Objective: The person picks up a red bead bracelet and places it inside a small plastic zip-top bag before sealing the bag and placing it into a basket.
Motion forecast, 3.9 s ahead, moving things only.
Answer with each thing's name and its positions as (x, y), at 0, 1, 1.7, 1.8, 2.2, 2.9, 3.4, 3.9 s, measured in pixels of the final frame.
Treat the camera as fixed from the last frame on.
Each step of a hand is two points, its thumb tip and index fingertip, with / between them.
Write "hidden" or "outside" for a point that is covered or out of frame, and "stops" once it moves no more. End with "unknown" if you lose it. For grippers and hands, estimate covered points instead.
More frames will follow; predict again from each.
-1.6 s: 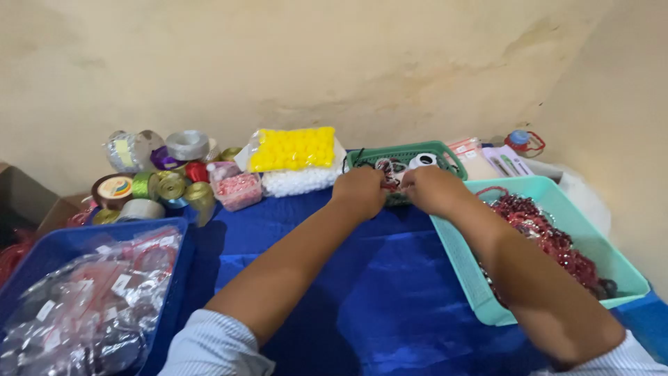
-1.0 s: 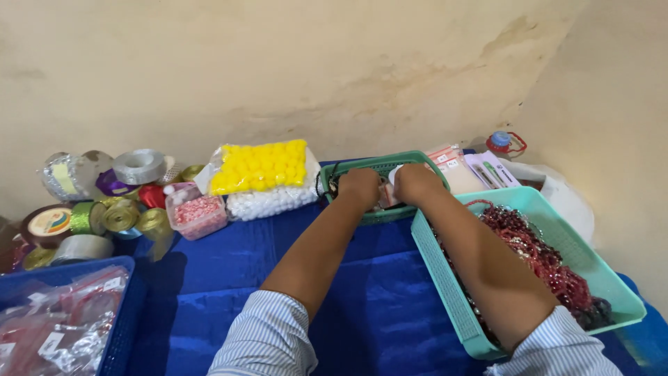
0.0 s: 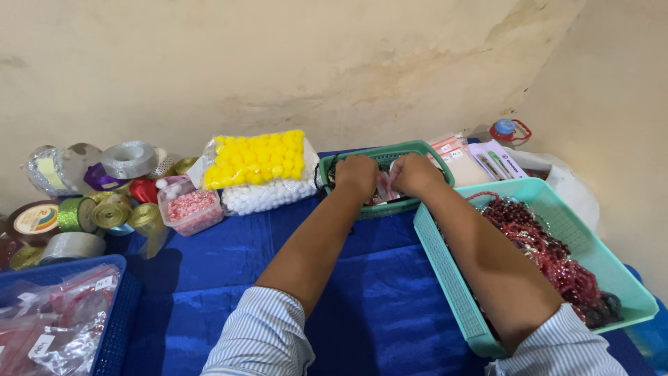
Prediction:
small clear zip-top bag: hidden (377, 179) (312, 234) (303, 257) (291, 303) (288, 300) (292, 298) (301, 293)
left hand: (372, 177)/(370, 174) (372, 177)/(371, 175) (301, 250)/(297, 246) (292, 272)/(288, 268) (285, 343)/(279, 334) (283, 345)/(277, 338) (284, 343)/(262, 348) (284, 333)/(283, 331)
right hand: (395, 189)/(395, 184) (388, 178)/(388, 174) (323, 254)/(323, 246) (313, 277)/(313, 269) (298, 335)/(297, 327) (301, 337)/(300, 329) (301, 330)/(300, 326) (296, 334)/(296, 328)

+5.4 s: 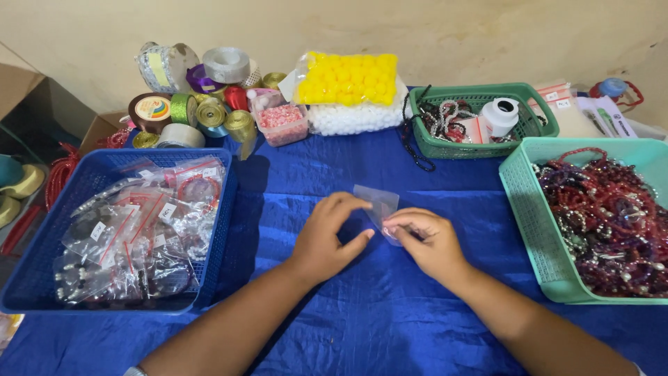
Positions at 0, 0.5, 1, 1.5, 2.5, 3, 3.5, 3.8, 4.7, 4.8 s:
small clear zip-top bag: (379, 209) (379, 219) (374, 223) (372, 225) (370, 219) (371, 217) (378, 213) (373, 218) (379, 215) (379, 215)
left hand: (370, 234)/(366, 206) (362, 223)/(356, 208) (354, 213)/(356, 211) (355, 213)/(357, 209) (350, 213)/(351, 207) (352, 214)/(351, 207) (348, 214)/(349, 189) (355, 222)/(357, 201) (546, 203)/(551, 193) (579, 194)/(580, 185)
right hand: (394, 230)/(387, 225) (402, 217)/(397, 214) (397, 226)/(390, 218) (394, 227)/(386, 221) (396, 223)/(393, 219) (396, 220)/(391, 199) (395, 221)/(411, 204) (401, 212)/(410, 197) (580, 196)/(587, 181) (617, 190)/(617, 178)

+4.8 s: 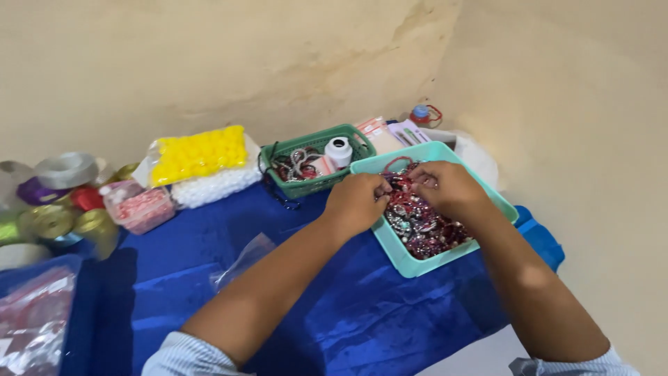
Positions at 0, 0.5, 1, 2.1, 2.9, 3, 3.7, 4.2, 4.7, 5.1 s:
small clear zip-top bag: (242, 263) (242, 263) (242, 263) (242, 263) (242, 263) (242, 263) (250, 261) (246, 269) (223, 270) (222, 270)
red bead bracelet: hidden hidden (426, 181) (290, 239) (254, 292) (252, 294) (247, 299) stops
left hand: (387, 200)/(387, 193) (417, 193)/(408, 190) (412, 191)/(409, 186) (268, 226)/(270, 220) (240, 283)/(238, 278) (239, 282)/(238, 279) (249, 287)/(237, 252) (256, 291)/(239, 244) (241, 286)/(219, 247) (242, 285)/(218, 248)
right hand: (412, 189)/(411, 180) (435, 185)/(434, 178) (439, 184)/(435, 179) (321, 217)/(318, 210) (281, 276)/(281, 273) (280, 280)/(281, 275) (274, 257)/(272, 240) (269, 264)/(264, 250) (279, 310)/(264, 292) (278, 284)/(276, 278)

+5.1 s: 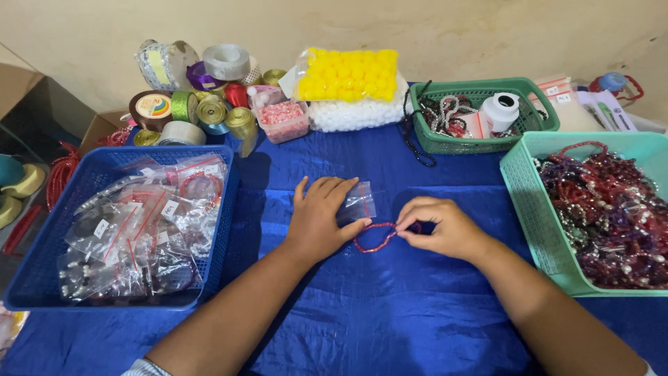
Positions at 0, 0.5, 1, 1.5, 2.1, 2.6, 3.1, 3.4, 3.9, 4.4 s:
small clear zip-top bag: (355, 204) (355, 208) (365, 215) (365, 213) (372, 226) (367, 232) (373, 227) stops
red bead bracelet: (376, 237) (403, 202) (397, 210) (389, 212) (386, 218) (379, 213) (376, 223) (373, 225) (377, 219) (377, 225)
left hand: (368, 225)/(354, 180) (368, 228)/(354, 186) (379, 238)/(367, 192) (379, 236)/(367, 189) (385, 254)/(366, 191) (381, 205)/(376, 190) (380, 205)/(376, 176) (378, 200)/(369, 168) (374, 194)/(371, 182) (373, 193)/(373, 188)
right hand: (402, 236)/(403, 231) (425, 201)/(428, 196) (418, 211)/(421, 204) (412, 212)/(411, 201) (395, 217)/(393, 207) (399, 191)/(394, 177) (398, 187)/(388, 167) (396, 189)/(390, 164) (391, 191)/(384, 178) (389, 194)/(382, 187)

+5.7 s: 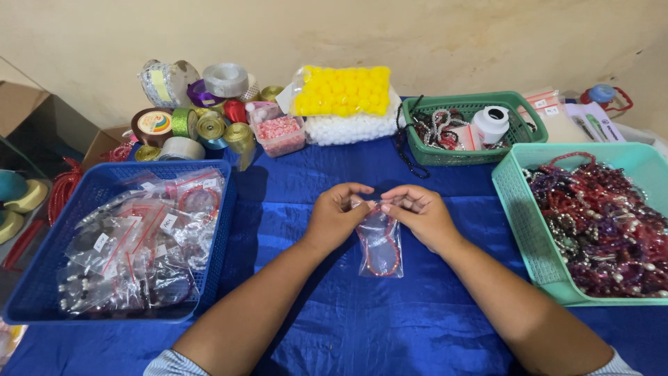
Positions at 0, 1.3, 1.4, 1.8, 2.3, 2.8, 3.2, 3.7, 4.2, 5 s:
small clear zip-top bag: (380, 240) (388, 220) (388, 219) (381, 221) (381, 232) (374, 235) (373, 237) (373, 239) (376, 240) (386, 238)
red bead bracelet: (381, 241) (389, 223) (389, 223) (381, 222) (384, 235) (376, 239) (375, 241) (375, 243) (379, 244) (388, 241)
left hand: (371, 204)/(373, 193) (372, 229)/(369, 199) (372, 230)/(370, 199) (376, 219)/(372, 209) (367, 201)/(369, 204) (369, 203)/(367, 205) (372, 206)/(372, 208) stops
right hand: (387, 209)/(384, 198) (403, 193)/(409, 170) (404, 192)/(409, 169) (399, 196)/(403, 171) (391, 202)/(391, 182) (392, 202)/(393, 182) (389, 203)/(393, 182) (391, 204)/(400, 186) (390, 208)/(398, 183) (390, 207)/(385, 202)

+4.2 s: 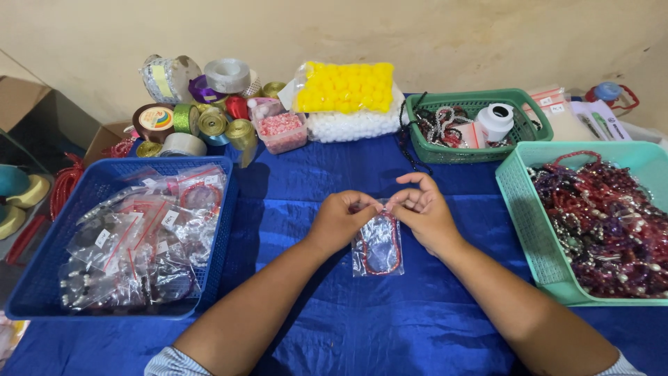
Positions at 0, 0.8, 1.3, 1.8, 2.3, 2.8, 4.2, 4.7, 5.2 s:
small clear zip-top bag: (377, 239) (387, 237) (388, 238) (382, 236) (379, 231) (380, 225) (374, 195) (338, 175) (327, 174)
red bead bracelet: (380, 243) (389, 240) (390, 241) (384, 238) (381, 235) (381, 231) (374, 200) (339, 177) (328, 177)
left hand: (378, 208)/(379, 209) (375, 204)/(377, 206) (376, 206)/(377, 208) (377, 207)/(378, 205) (373, 203)/(374, 202) (366, 195)/(369, 198) (361, 191)/(350, 173) (331, 180)/(325, 158) (327, 189)/(310, 154)
right hand: (391, 207)/(399, 181) (391, 206)/(386, 201) (389, 208)/(384, 205) (390, 205)/(385, 202) (393, 202)/(386, 199) (396, 196)/(390, 196) (393, 196)/(401, 184) (353, 175)/(354, 166) (339, 174)/(337, 164)

